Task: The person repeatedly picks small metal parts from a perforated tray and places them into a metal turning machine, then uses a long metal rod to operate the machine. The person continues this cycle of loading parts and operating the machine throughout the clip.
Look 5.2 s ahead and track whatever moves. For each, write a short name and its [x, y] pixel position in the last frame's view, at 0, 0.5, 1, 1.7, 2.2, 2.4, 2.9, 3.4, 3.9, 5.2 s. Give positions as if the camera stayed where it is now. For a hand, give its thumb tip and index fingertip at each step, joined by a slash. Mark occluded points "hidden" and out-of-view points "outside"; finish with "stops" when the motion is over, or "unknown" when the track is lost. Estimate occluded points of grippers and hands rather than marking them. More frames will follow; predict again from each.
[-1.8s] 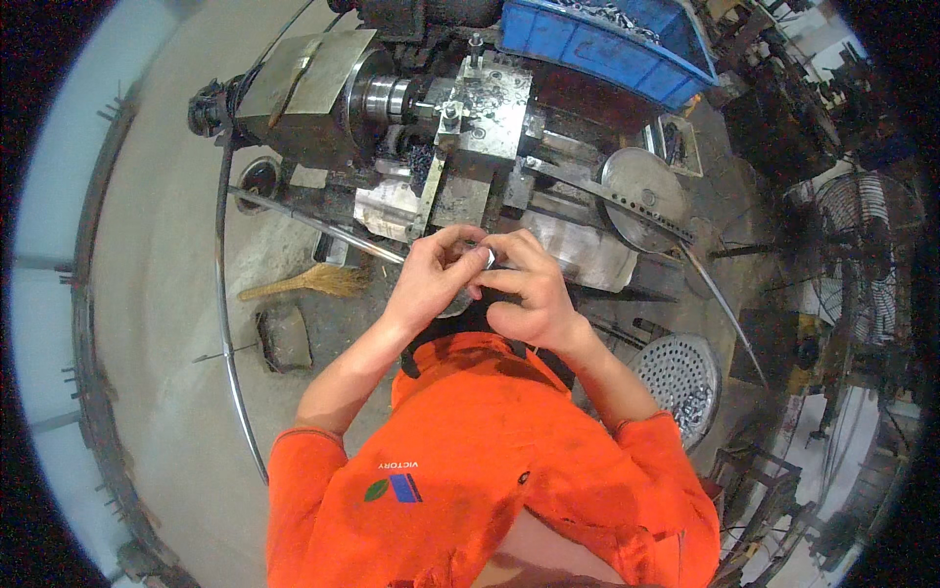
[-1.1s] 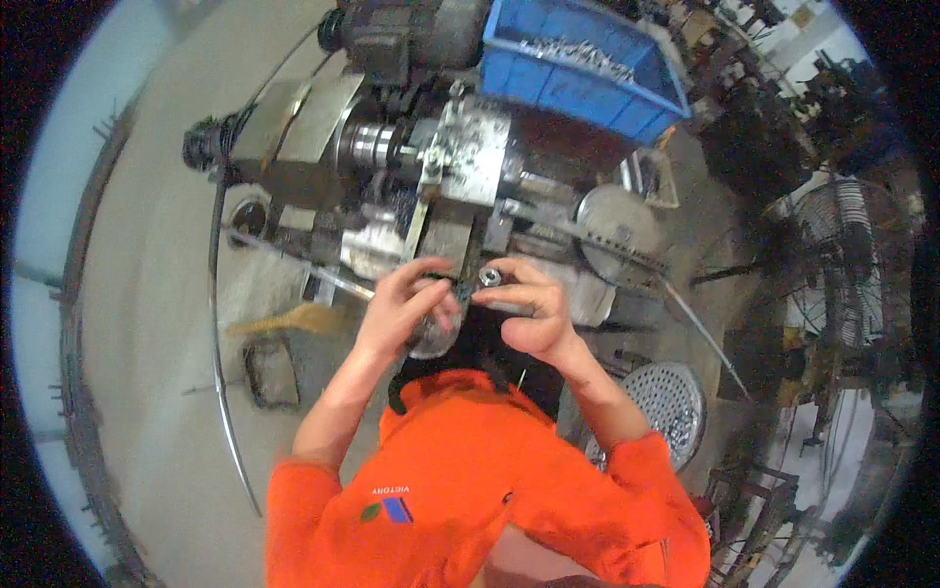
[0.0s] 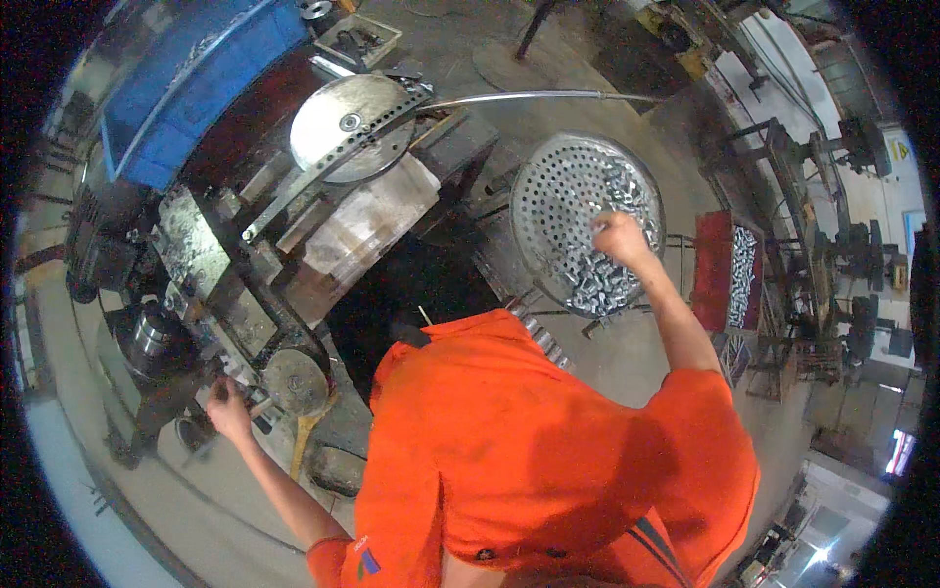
small metal hex part: hidden [574, 266] [516, 223] [176, 290] [166, 292] [169, 290] [177, 297] stops
long curved metal lever rod: [184, 482] [184, 482] [184, 482] [237, 537] [230, 515] [213, 516] [226, 528] stops
metal feed lever with large disc: [536, 96] [536, 96] [536, 96] [536, 96] [536, 96] [536, 96] [536, 96] [523, 102] [516, 126] [541, 93]
left hand: [227, 377]/[224, 378] [221, 381]/[217, 383] [232, 384]/[227, 383] [283, 525]/[268, 530] [273, 518]/[273, 526] [263, 546]/[262, 549] [227, 508]/[222, 513] [260, 425]/[253, 425] [206, 442]/[215, 441] [212, 443]/[221, 436]
right hand: [594, 239]/[590, 226] [573, 296]/[576, 288] [547, 245]/[524, 236] [184, 298]/[182, 290] [162, 310]/[167, 296] [161, 310]/[166, 292] [251, 201]/[238, 201] [478, 128]/[466, 118] [561, 146]/[566, 136] [525, 116]/[529, 76]

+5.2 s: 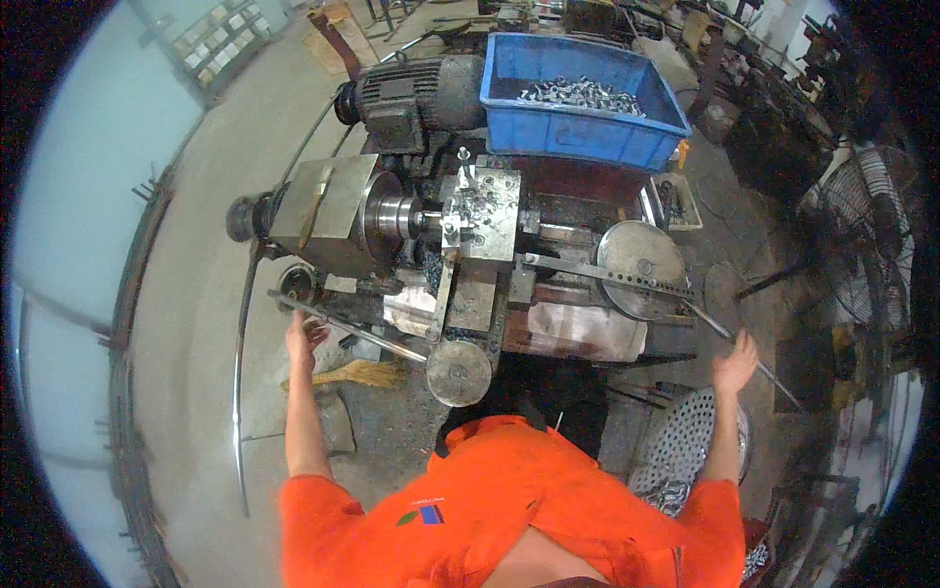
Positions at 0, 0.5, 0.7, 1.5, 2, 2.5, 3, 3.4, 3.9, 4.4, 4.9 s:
small metal hex part: [430, 219] [430, 219] [430, 219] [414, 219] [505, 132] hidden hidden hidden hidden hidden hidden
small metal hex part: hidden hidden hidden hidden hidden hidden hidden [669, 480] [677, 471] [675, 372] [432, 217]
long curved metal lever rod: [238, 360] [238, 360] [238, 360] [245, 359] [258, 345] [253, 329] [255, 320] [258, 325] [258, 326] [255, 329] [267, 367]
left hand: [307, 311]/[316, 316] [371, 344]/[362, 352] [369, 355]/[355, 350] [259, 383]/[241, 383] [276, 381]/[274, 375] [266, 380]/[263, 374] [267, 379]/[262, 363] [270, 374]/[267, 361] [268, 373]/[268, 363] [272, 374]/[270, 369] [288, 421]/[277, 421]
right hand: [720, 356]/[744, 332] [671, 385]/[676, 370] [673, 367]/[677, 352] [421, 239]/[425, 226] [513, 162]/[513, 145] [711, 327]/[713, 303] [656, 493]/[659, 495] [647, 494]/[656, 491] [660, 489]/[667, 486] [693, 403]/[681, 381] [460, 246]/[444, 230]

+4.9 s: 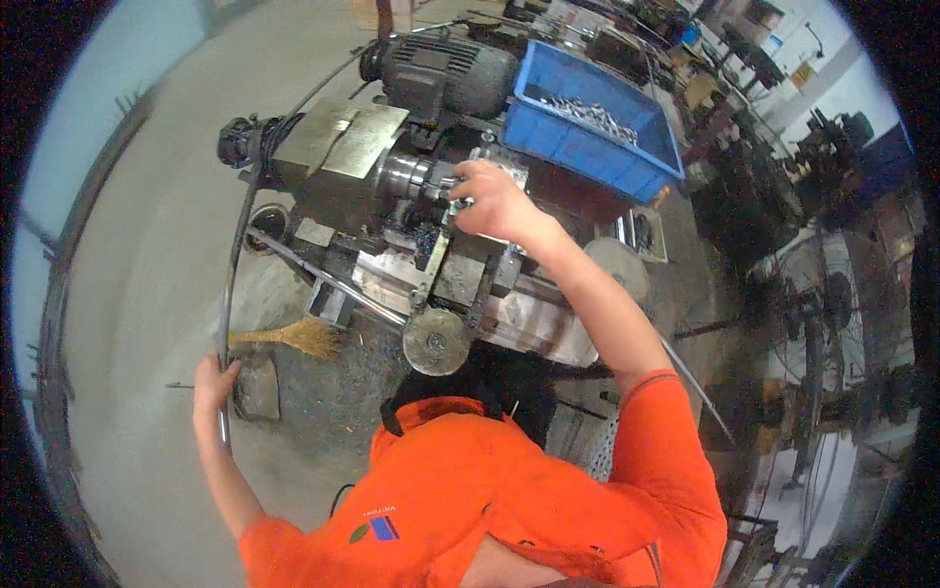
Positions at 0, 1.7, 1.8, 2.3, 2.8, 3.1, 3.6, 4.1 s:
long curved metal lever rod: [228, 301] [190, 297] stops
metal feed lever with large disc: [698, 387] [687, 371] [685, 374] [617, 396] [608, 391] [627, 384] [686, 379] [686, 379]
short dark control handle: hidden [298, 296] [280, 287] hidden hidden hidden [274, 291] [323, 303]
left hand: [235, 366]/[222, 364] [293, 300]/[290, 289] [288, 294]/[283, 283] [287, 243]/[287, 260] [290, 241]/[290, 263] [284, 246]/[280, 266] [283, 287]/[277, 286] [331, 307]/[316, 311]
right hand: [471, 217]/[458, 199] [678, 375]/[685, 360] [686, 393]/[696, 377] [610, 445]/[615, 445] [592, 448]/[595, 449] [633, 436]/[639, 433] [632, 390]/[657, 372] [595, 391]/[599, 377]

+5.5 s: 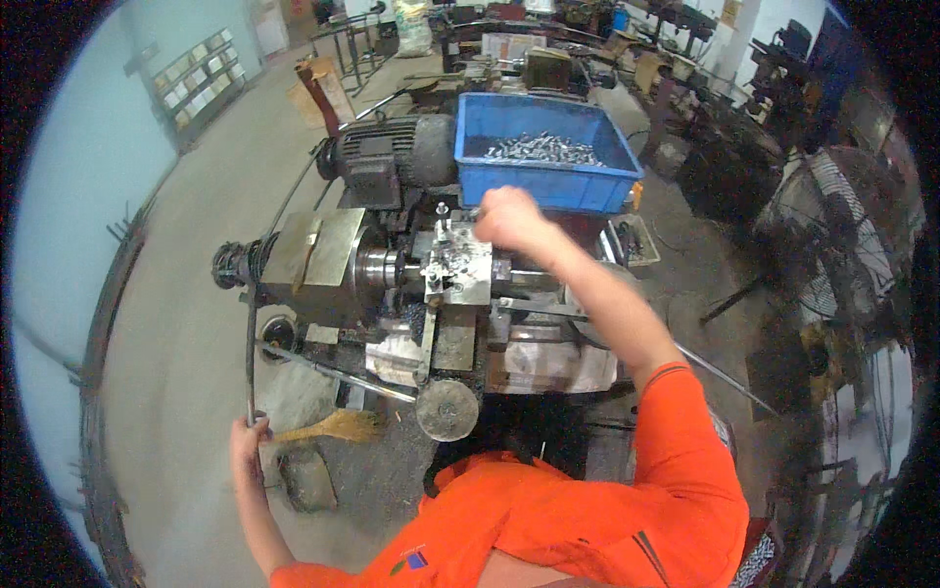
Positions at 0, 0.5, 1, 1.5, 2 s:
small metal hex part: hidden hidden hidden [685, 485] [526, 311]
long curved metal lever rod: [250, 382] [254, 362] [238, 349] [236, 349] [257, 382]
left hand: [267, 421]/[266, 420] [263, 405]/[260, 406] [246, 397]/[250, 396] [247, 402]/[251, 399] [273, 419]/[266, 418]
right hand: [487, 228]/[494, 219] [662, 299]/[661, 275] [664, 509]/[670, 503] [660, 506]/[666, 499] [546, 354]/[533, 333]

